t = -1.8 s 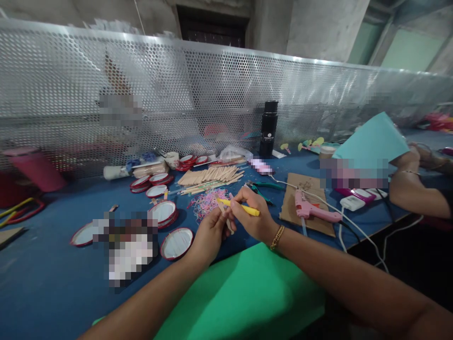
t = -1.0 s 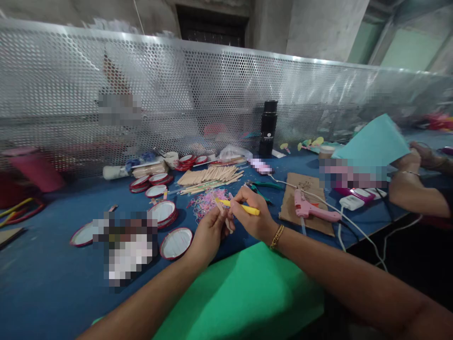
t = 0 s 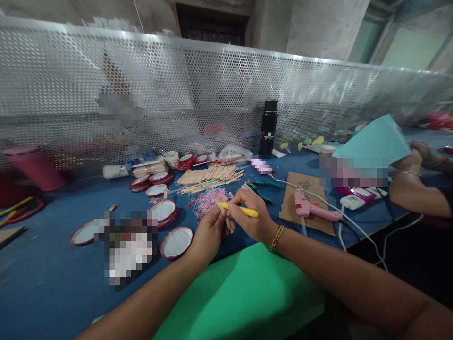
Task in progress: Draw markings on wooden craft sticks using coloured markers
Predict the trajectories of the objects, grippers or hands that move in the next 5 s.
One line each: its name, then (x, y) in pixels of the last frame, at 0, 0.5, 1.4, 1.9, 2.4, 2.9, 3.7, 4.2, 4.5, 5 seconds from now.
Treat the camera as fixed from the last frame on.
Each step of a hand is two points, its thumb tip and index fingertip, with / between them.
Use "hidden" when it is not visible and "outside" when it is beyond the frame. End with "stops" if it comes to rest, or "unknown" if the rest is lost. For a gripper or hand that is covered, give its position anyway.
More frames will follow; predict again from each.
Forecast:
yellow marker: (239, 209) (242, 207) (239, 209) (243, 205) (239, 208) (235, 198) (235, 198) (239, 208) stops
right hand: (231, 205)/(234, 211) (232, 202)/(235, 210) (230, 205)/(234, 210) (232, 202)/(236, 209) (230, 205)/(234, 210) (224, 202)/(220, 196) (225, 204)/(223, 198) (231, 207)/(228, 206) (232, 207)/(230, 207) (232, 207)/(230, 210)

